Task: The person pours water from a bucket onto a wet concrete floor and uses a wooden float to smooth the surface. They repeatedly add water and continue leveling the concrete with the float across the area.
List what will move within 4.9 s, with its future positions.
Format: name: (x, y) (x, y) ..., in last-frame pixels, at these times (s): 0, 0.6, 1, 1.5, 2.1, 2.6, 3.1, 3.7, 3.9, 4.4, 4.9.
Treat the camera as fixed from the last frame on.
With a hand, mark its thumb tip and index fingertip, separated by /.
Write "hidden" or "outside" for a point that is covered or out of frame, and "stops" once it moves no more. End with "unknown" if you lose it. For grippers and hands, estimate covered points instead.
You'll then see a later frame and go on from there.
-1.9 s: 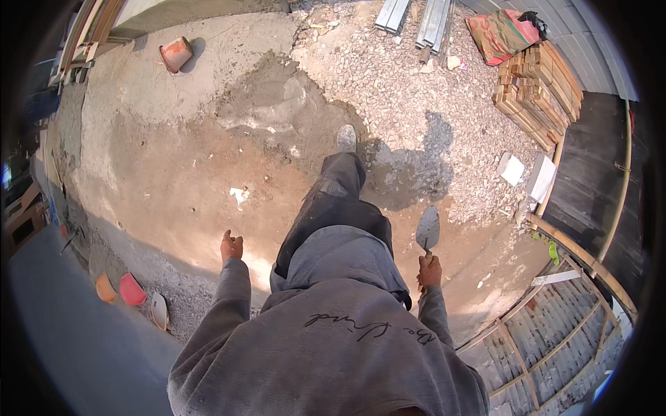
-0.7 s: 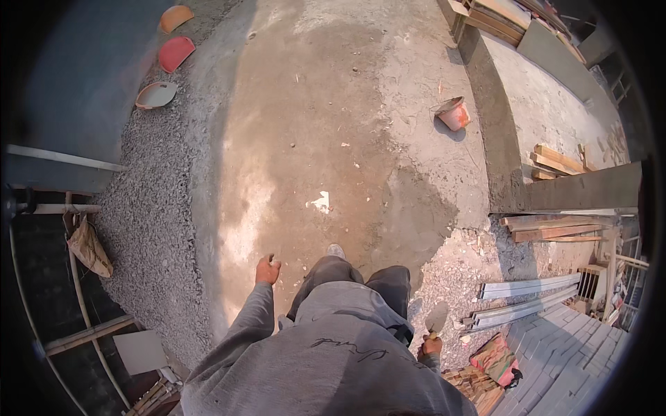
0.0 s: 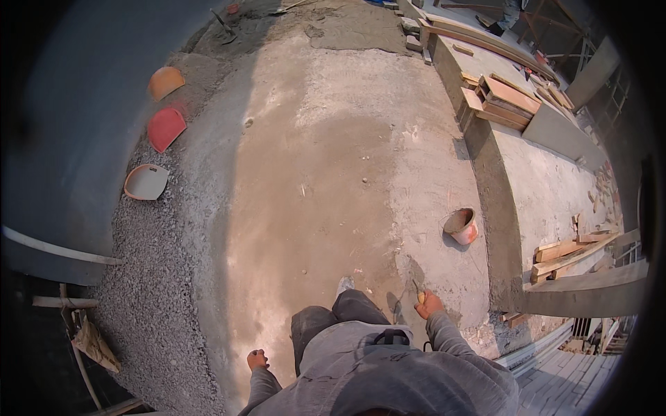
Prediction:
metal trowel with wooden handle: (416, 285) (441, 248) (482, 218) (432, 106) (401, 86) (335, 3) (328, 10) outside outside outside outside
cement-stained orange bucket: (461, 227) (461, 227) (462, 223) (400, 113) (274, 69) (258, 51) (253, 11) outside outside outside outside
left hand: (262, 349)/(260, 349) (225, 211)/(217, 211) (305, 169)/(296, 171) (384, 94)/(375, 99) (270, 61)/(267, 67) (265, 41)/(262, 47) (250, 4)/(247, 7) outside outside outside outside
right hand: (417, 305)/(424, 300) (434, 257)/(440, 259) (466, 224)/(474, 226) (428, 112)/(430, 112) (398, 89)/(405, 92) (337, 4)/(340, 4) (325, 9)/(330, 11) outside outside outside outside

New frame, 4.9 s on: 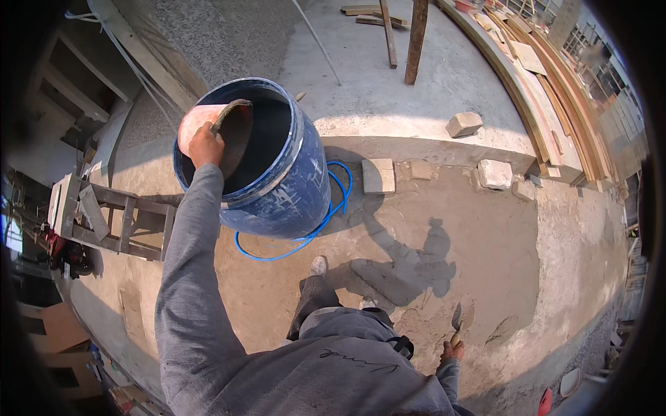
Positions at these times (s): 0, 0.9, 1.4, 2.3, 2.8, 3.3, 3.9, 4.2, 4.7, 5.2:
metal trowel with wooden handle: (456, 326) (399, 401) outside (566, 382) (592, 358) (596, 332) (627, 252) (625, 236) (610, 219) (608, 222)
cement-stained orange bucket: (215, 135) (194, 69) (502, 274) (591, 330) (613, 289) (622, 260) (628, 239) (628, 227) (618, 216) (613, 212)
left hand: (216, 134)/(211, 125) (240, 87)/(237, 88) (488, 275)/(487, 269) (593, 325)/(592, 322) (614, 286)/(613, 284) (623, 257)/(622, 255) (628, 236)/(628, 233) (628, 224)/(628, 223) (618, 216)/(618, 215) (614, 213)/(614, 212)
right hand: (446, 341)/(452, 343) (379, 407)/(382, 410) outside outside (589, 360)/(588, 362) (597, 334)/(595, 336) (625, 256)/(624, 256) (624, 237)/(623, 237) (610, 223)/(609, 223) (608, 225)/(607, 225)

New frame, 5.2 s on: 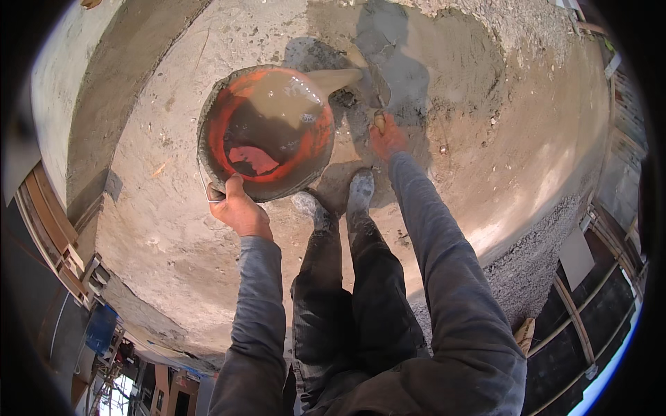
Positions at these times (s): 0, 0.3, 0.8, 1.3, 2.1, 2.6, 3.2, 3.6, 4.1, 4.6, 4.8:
metal trowel with wooden handle: (379, 96) (335, 151) (361, 51) (426, 96) (494, 97) (425, 36) (495, 131) (480, 90) (492, 73) (373, 24) (344, 93)
cement-stained orange bucket: (266, 133) (253, 166) (262, 181) (288, 184) (306, 150) (361, 97) (479, 62) (454, 70) (278, 145) (269, 172) (264, 186)
left hand: (235, 176)/(228, 171) (234, 207)/(222, 199) (246, 219)/(236, 213) (265, 219)/(254, 212) (286, 187)/(275, 176) (339, 127)/(330, 119) (468, 65)/(465, 62) (433, 72)/(431, 69) (264, 192)/(255, 182) (263, 233)/(254, 222) (261, 252)/(253, 242)
right hand: (372, 127)/(384, 112) (353, 171)/(353, 153) (371, 67)/(376, 56) (430, 121)/(436, 109) (492, 103)/(494, 103) (433, 54)/(437, 47) (487, 156)/(492, 151) (483, 121)/(487, 108) (492, 87)/(495, 82) (385, 45)/(384, 30) (371, 104)/(357, 90)

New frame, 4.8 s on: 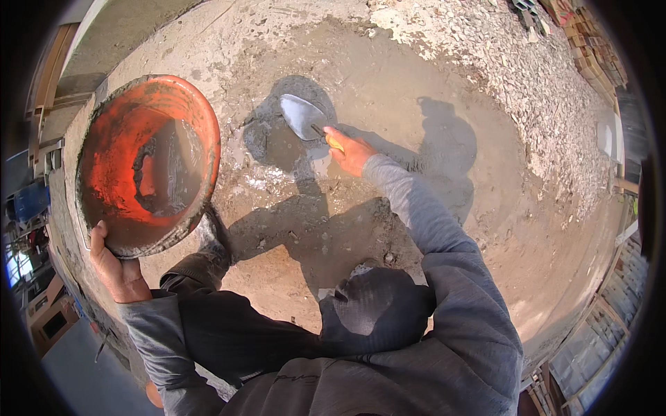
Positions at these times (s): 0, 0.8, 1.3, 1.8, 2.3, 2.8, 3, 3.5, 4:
metal trowel with wooden handle: (309, 123) (388, 158) (497, 225) (375, 144) (371, 136) (427, 203) (484, 241) (490, 209) (417, 192)
cement-stained orange bucket: (148, 165) (164, 166) (192, 153) (188, 163) (182, 184) (172, 191) (180, 181) (184, 190) (183, 209)
left hand: (100, 226)/(103, 212) (122, 201)/(127, 190) (141, 192)/(148, 178) (145, 199)/(148, 186) (146, 218)/(147, 212) (142, 222)/(146, 214) (147, 212)/(152, 204) (151, 219)/(155, 211) (155, 243)/(156, 238)
right hand: (333, 152)/(326, 128) (398, 200)/(401, 176) (486, 241)/(501, 235) (379, 181)/(388, 161) (378, 175)/(384, 152) (427, 239)/(437, 219) (475, 260)/(489, 251) (483, 230)/(495, 223) (413, 226)/(426, 210)

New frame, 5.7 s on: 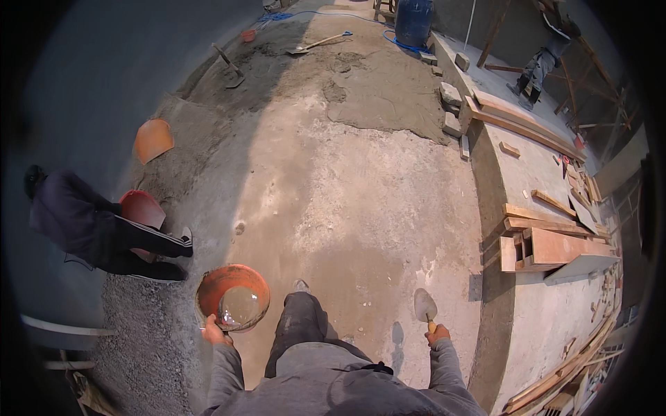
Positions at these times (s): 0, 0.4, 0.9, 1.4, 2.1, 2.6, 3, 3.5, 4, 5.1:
metal trowel with wooden handle: (427, 311) (390, 220) (362, 107) (337, 72) (344, 31) (326, 33) (344, 34) (335, 29) (335, 25) (313, 23)
cement-stained orange bucket: (233, 297) (231, 209) (243, 114) (265, 63) (310, 32) (347, 28) (369, 43) (389, 53) (378, 46) (362, 36)
left hand: (212, 324)/(211, 324) (212, 186)/(212, 189) (238, 75)/(237, 80) (264, 29)/(263, 32) (307, 3)/(307, 3) outside (372, 17)/(372, 18) (388, 36)/(389, 35) (382, 27)/(383, 27) (365, 24)/(366, 25)
right hand: (420, 346)/(427, 344) (395, 238)/(403, 241) (367, 112)/(374, 116) (334, 73)/(339, 76) (338, 32)/(341, 33) (319, 29)/(318, 32) (337, 28)/(336, 31) (331, 22)/(330, 23) (334, 18)/(332, 20) (313, 19)/(311, 21)

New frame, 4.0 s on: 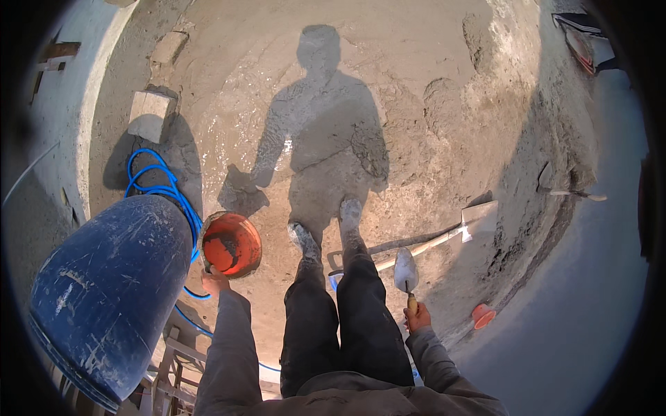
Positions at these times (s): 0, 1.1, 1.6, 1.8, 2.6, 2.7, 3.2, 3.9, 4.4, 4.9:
metal trowel with wooden handle: (407, 281) (481, 273) (542, 175) (526, 118) (485, 20) (488, 17) (483, 8) (459, 20) (455, 91) (435, 90)
cement-stained orange bucket: (230, 245) (270, 276) stops
left hand: (212, 269)/(207, 270) (288, 276)/(284, 273) (408, 259)/(402, 254) (422, 273)/(416, 271) (476, 151)/(470, 150) (476, 155)/(470, 154) (474, 171)/(467, 172) (480, 145)/(475, 142) (473, 151)/(469, 147) (459, 162)/(455, 157)
right hand: (406, 309)/(412, 305) (480, 292)/(480, 289) (548, 196)/(548, 189) (533, 135)/(533, 126) (496, 36)/(493, 27) (495, 29)/(494, 22) (490, 21)/(488, 13) (474, 39)/(470, 29) (477, 103)/(468, 92) (452, 103)/(446, 90)

